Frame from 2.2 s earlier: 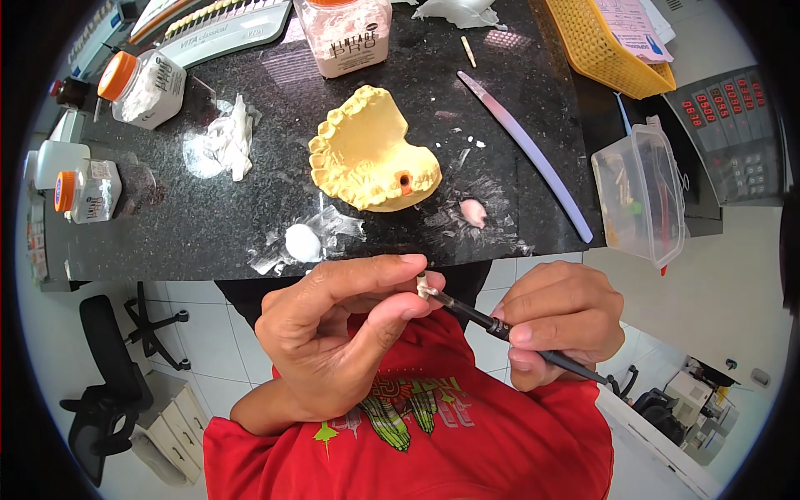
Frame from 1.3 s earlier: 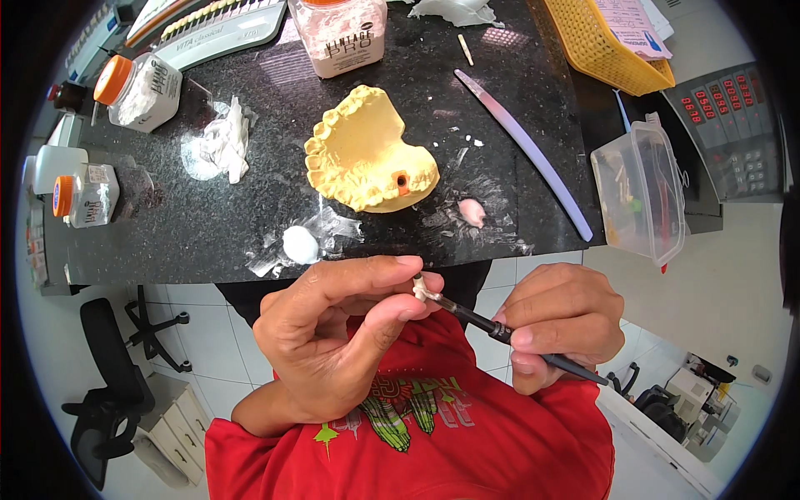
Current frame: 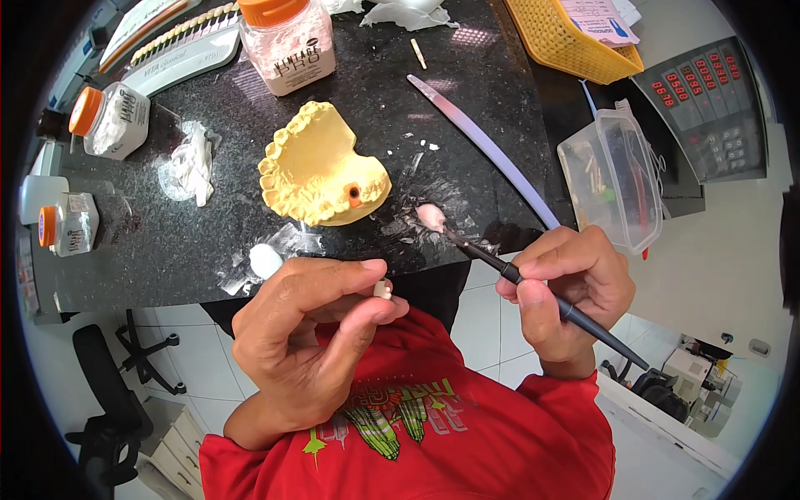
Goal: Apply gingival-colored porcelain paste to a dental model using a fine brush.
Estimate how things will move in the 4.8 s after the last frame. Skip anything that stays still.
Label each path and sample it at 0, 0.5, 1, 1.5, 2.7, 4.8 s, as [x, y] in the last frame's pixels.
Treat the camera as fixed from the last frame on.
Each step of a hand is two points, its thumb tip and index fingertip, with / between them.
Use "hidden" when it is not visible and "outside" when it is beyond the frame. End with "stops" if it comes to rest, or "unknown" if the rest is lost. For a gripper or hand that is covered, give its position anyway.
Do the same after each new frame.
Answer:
fine black-handled brush: [545, 297] [536, 290] [492, 342] [492, 344] hidden [464, 287]
small white dental crown: [382, 289] [386, 291] [392, 290] [392, 289] [391, 290] [373, 324]
left hand: [382, 300]/[370, 264] [391, 301]/[367, 265] [396, 303]/[368, 267] [398, 303]/[370, 266] [395, 303]/[368, 268] [367, 346]/[351, 298]
right hand: [513, 281]/[529, 267] [515, 289]/[535, 271] [471, 357]/[490, 338] [466, 350]/[485, 336] unknown

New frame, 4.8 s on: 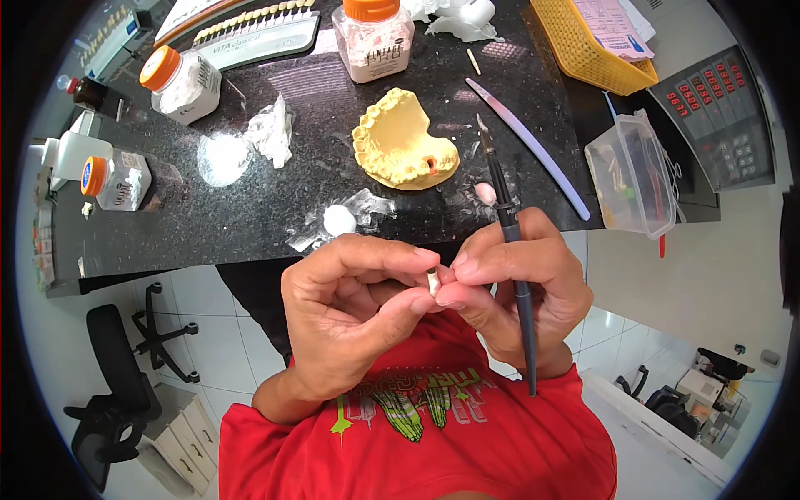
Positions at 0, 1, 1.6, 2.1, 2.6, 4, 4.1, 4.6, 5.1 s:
fine black-handled brush: [514, 250] [511, 343] [505, 343] [506, 341] [506, 339] [491, 28] [488, 23] [669, 166] [656, 281]
small white dental crown: [434, 282] [422, 278] [426, 279] [427, 280] [426, 280] [355, 315] [344, 314] [460, 173] [468, 164]
large white tissue: [428, 7] [428, 7] [428, 7] [428, 7] [428, 7] outside outside [506, 33] [444, 77]
left hand: [424, 304]/[417, 256] [412, 294]/[412, 249] [419, 299]/[415, 256] [418, 300]/[415, 258] [416, 300]/[412, 257] [353, 327]/[343, 295] [347, 326]/[332, 292] [451, 207]/[434, 128] [466, 197]/[431, 111]
right hand: [426, 302]/[469, 265] [475, 339]/[508, 320] [469, 337]/[501, 318] [472, 335]/[501, 319] [471, 333]/[500, 317] [435, 2]/outside outside [583, 45]/[579, 44] [537, 186]/[554, 136]

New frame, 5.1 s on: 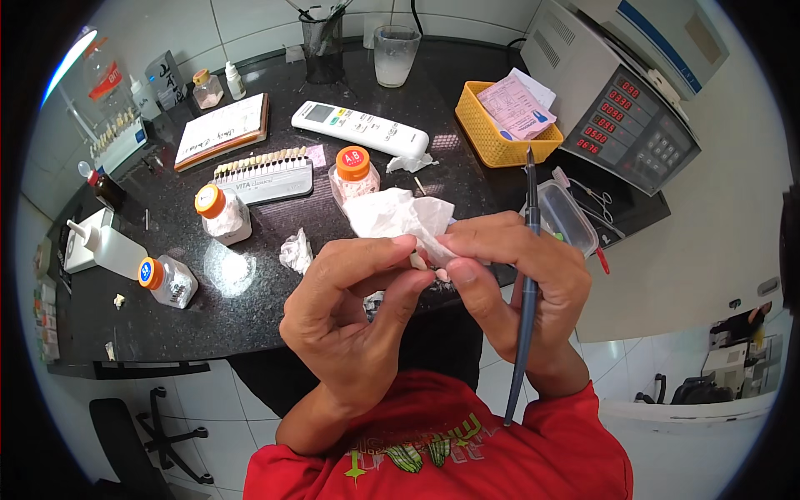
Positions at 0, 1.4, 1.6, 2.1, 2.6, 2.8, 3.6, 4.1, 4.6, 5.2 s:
fine black-handled brush: [530, 285] [580, 169] [543, 140] [477, 269] [422, 262] [426, 261] [480, 274] [487, 287] [484, 291] [478, 294]
small white dental crown: [418, 261] [365, 269] [321, 270] [348, 282] [329, 255] [343, 257] [356, 270] [371, 299] [383, 297] [381, 302]
yellow dental model: [383, 255] [383, 255] [383, 255] [383, 255] [383, 255] [384, 251] [402, 255] [398, 299] [390, 305] [385, 313]
large white tissue: [400, 219] [471, 125] [460, 142] [470, 152] stops
left hand: [421, 277]/[397, 242] [368, 279]/[355, 250] [323, 279]/[319, 250] [333, 292]/[342, 260] [325, 262]/[330, 239] [335, 261]/[344, 241] [342, 280]/[352, 252] [346, 300]/[373, 280] [357, 299]/[384, 283] [359, 305]/[379, 295]
right hand: [452, 263]/[451, 239] [516, 91]/[505, 88] [501, 95]/[517, 69] [400, 271]/[396, 227] [389, 284]/[386, 200] [397, 276]/[385, 197] [403, 285]/[417, 192] [410, 318]/[405, 240] [412, 322]/[406, 254] [408, 326]/[398, 262]

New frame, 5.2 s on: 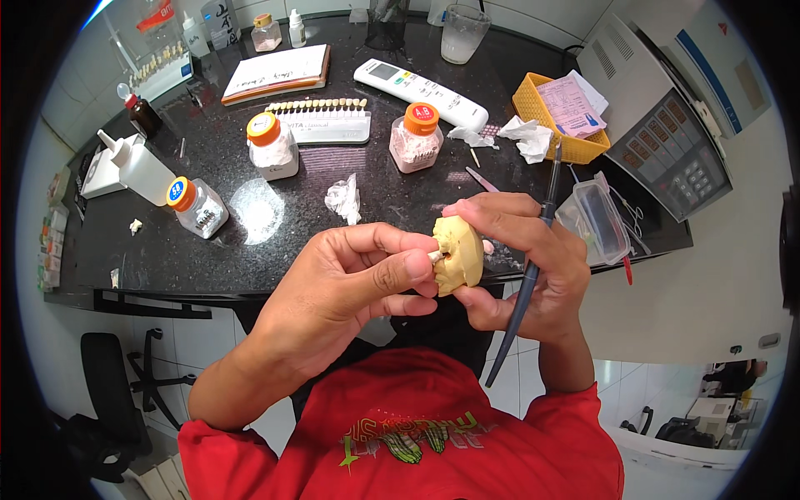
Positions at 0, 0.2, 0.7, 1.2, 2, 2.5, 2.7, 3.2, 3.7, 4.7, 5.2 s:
fine black-handled brush: [534, 262] [533, 265] [537, 272] [531, 278] [532, 279] [534, 282] [532, 285] [526, 286] [519, 286] [534, 284] [531, 292]
small white dental crown: [436, 255] [437, 259] [443, 267] [439, 266] [444, 270] [447, 273] [447, 276] [438, 278] [430, 278] [454, 252] [450, 262]
yellow dental model: [458, 255] [458, 260] [460, 267] [449, 274] [448, 274] [451, 278] [450, 281] [444, 284] [438, 280] [461, 260] [457, 268]
left hand: [414, 254]/[433, 249] [416, 259]/[433, 256] [419, 264]/[437, 262] [418, 264]/[435, 261] [420, 266]/[432, 262] [425, 267]/[437, 264] [426, 270]/[436, 271] [423, 280]/[428, 276] [420, 280]/[418, 276] [443, 301]/[434, 251] [433, 298]/[433, 257]
right hand: [454, 287]/[464, 215] [456, 288]/[465, 214] [454, 306]/[469, 217] [451, 300]/[462, 223] [450, 305]/[463, 223] [454, 309]/[465, 223] [453, 317]/[463, 228] [447, 316]/[456, 233] [443, 307]/[445, 240] [443, 300]/[484, 205] [436, 315]/[480, 222]

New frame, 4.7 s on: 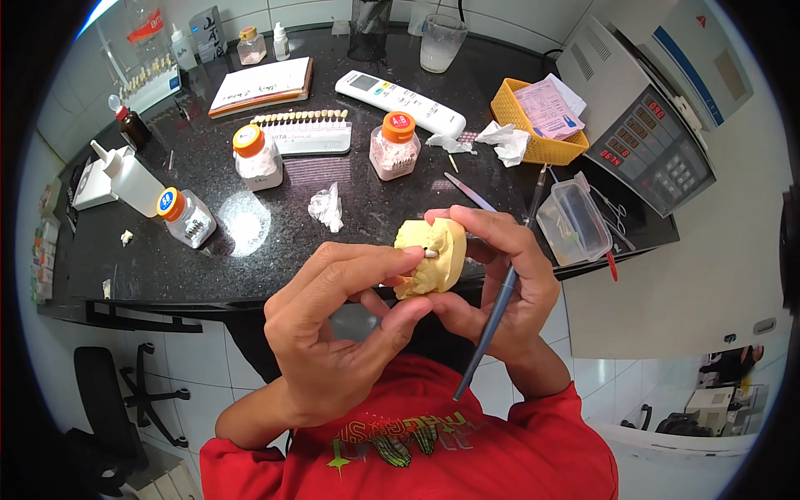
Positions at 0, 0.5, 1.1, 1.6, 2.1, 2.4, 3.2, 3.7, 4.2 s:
fine black-handled brush: [510, 281] [507, 289] [509, 288] [510, 283] [502, 276] [497, 283] [620, 100] [468, 3] [570, 156]
small white dental crown: [430, 254] [427, 263] [430, 261] [434, 260] [445, 244] [445, 244] [352, 288] [270, 322] [285, 291]
yellow dental model: [431, 257] [430, 266] [433, 264] [429, 265] [411, 259] [413, 263] [345, 295] [261, 314] [266, 284]
left hand: [422, 302]/[410, 253] [413, 299]/[409, 259] [418, 298]/[411, 260] [424, 307]/[392, 233] [434, 309]/[388, 212] [447, 333]/[389, 218] [352, 304]/[361, 245] [260, 323]/[262, 272] [269, 295]/[260, 242]
right hand: [423, 300]/[457, 207] [416, 316]/[454, 224] [422, 311]/[458, 224] [427, 311]/[458, 222] [446, 285]/[443, 201] [443, 280]/[436, 202] [562, 48]/[545, 46] [457, 18]/[467, 23] [482, 131]/[494, 115]

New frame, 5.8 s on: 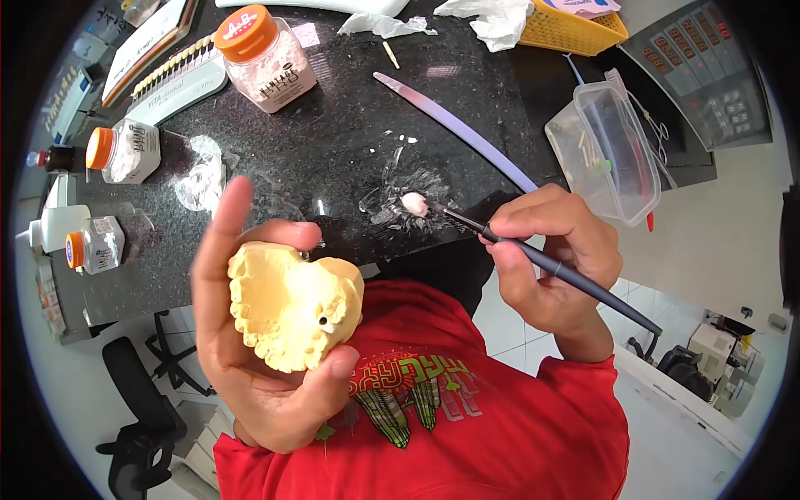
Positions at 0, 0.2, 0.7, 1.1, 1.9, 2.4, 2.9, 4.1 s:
fine black-handled brush: [550, 265] [547, 258] [542, 245] [555, 262] [549, 260] [570, 279] [523, 351] [490, 392]
small white dental crown: [324, 321] [294, 320] [196, 322] [215, 333] [328, 258] [346, 263] [313, 281] [312, 328]
yellow dental model: [294, 306] [266, 294] [176, 294] [218, 282] [300, 208] [306, 226] [311, 251] [294, 286]
left hand: [367, 356]/[231, 200] [323, 359]/[206, 206] [165, 360]/[144, 237] [130, 319]/[186, 219] [369, 265]/[248, 141] [398, 315]/[281, 129] [231, 294]/[320, 144] [271, 352]/[283, 161]
right hand: [493, 238]/[502, 222] [493, 243]/[503, 221] [501, 231]/[517, 201] [505, 239]/[508, 222] [496, 242]/[500, 227] [543, 299]/[531, 250] [461, 368]/[485, 293] [430, 361]/[433, 361]

